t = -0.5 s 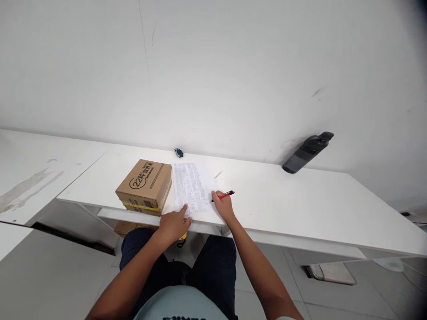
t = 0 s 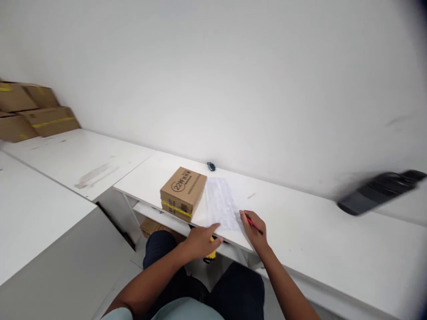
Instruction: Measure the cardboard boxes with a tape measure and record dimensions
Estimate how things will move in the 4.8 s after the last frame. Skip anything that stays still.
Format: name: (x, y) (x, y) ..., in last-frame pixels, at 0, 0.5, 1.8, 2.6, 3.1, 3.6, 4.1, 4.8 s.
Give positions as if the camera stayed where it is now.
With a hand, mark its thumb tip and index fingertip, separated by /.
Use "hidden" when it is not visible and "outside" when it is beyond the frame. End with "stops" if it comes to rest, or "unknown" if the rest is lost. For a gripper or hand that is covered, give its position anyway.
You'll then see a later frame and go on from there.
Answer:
yellow tape measure: (211, 252) (194, 238) (216, 201) (171, 220) (203, 222) (217, 231) (196, 216) (227, 192)
red and black pen: (252, 224) (213, 208) stops
left hand: (220, 238)/(217, 224) (170, 228)/(182, 217) (167, 174)/(166, 184) (193, 165)/(187, 173) (199, 190)/(197, 197) unknown
right hand: (240, 213)/(238, 215) (193, 252)/(193, 227) (211, 201)/(219, 195) (168, 218)/(173, 201) (193, 221)/(205, 206) (207, 230)/(218, 223) (191, 224)/(198, 208) (225, 194)/(233, 184)

